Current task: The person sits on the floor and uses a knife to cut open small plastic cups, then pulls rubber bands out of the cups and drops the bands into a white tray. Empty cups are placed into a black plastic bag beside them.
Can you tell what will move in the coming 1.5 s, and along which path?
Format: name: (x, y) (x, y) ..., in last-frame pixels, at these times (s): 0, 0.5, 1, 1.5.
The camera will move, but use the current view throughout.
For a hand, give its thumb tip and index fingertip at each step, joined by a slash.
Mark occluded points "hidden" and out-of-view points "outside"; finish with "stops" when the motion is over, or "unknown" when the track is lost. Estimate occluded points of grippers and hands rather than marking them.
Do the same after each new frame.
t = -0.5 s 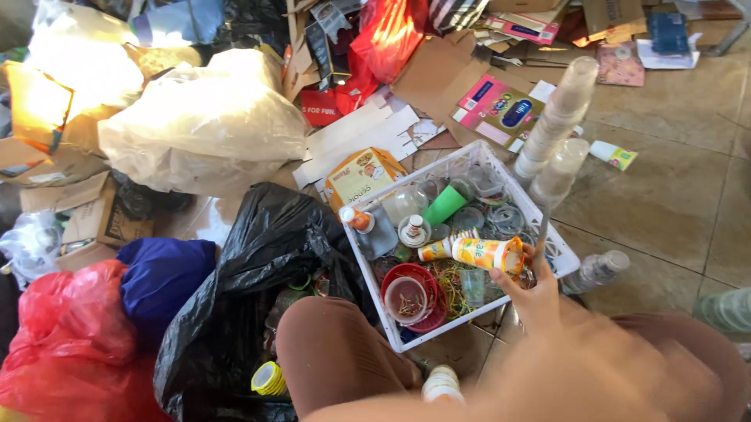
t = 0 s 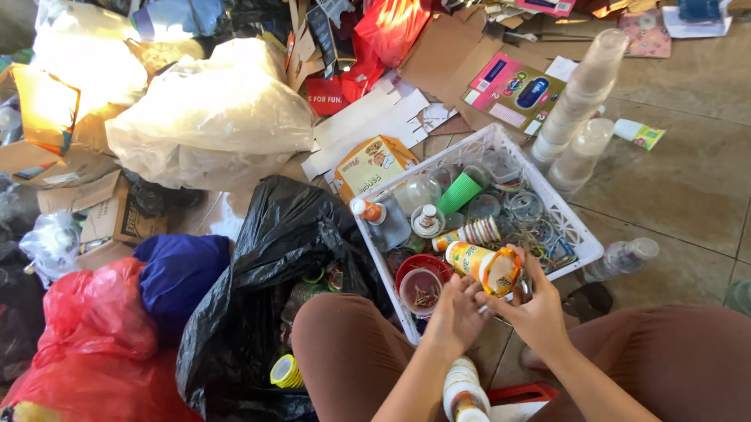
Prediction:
yellow-orange printed plastic cup: (483, 265) (427, 262) (408, 259) (412, 260)
knife: (516, 290) (511, 301) (479, 283) (474, 282)
left hand: (455, 276)/(478, 274) (419, 263)/(435, 256) (414, 262)/(411, 255) (414, 262)/(415, 257)
right hand: (486, 296)/(512, 249) (507, 286)/(503, 256) (494, 295)/(492, 279) (497, 299)/(477, 271)

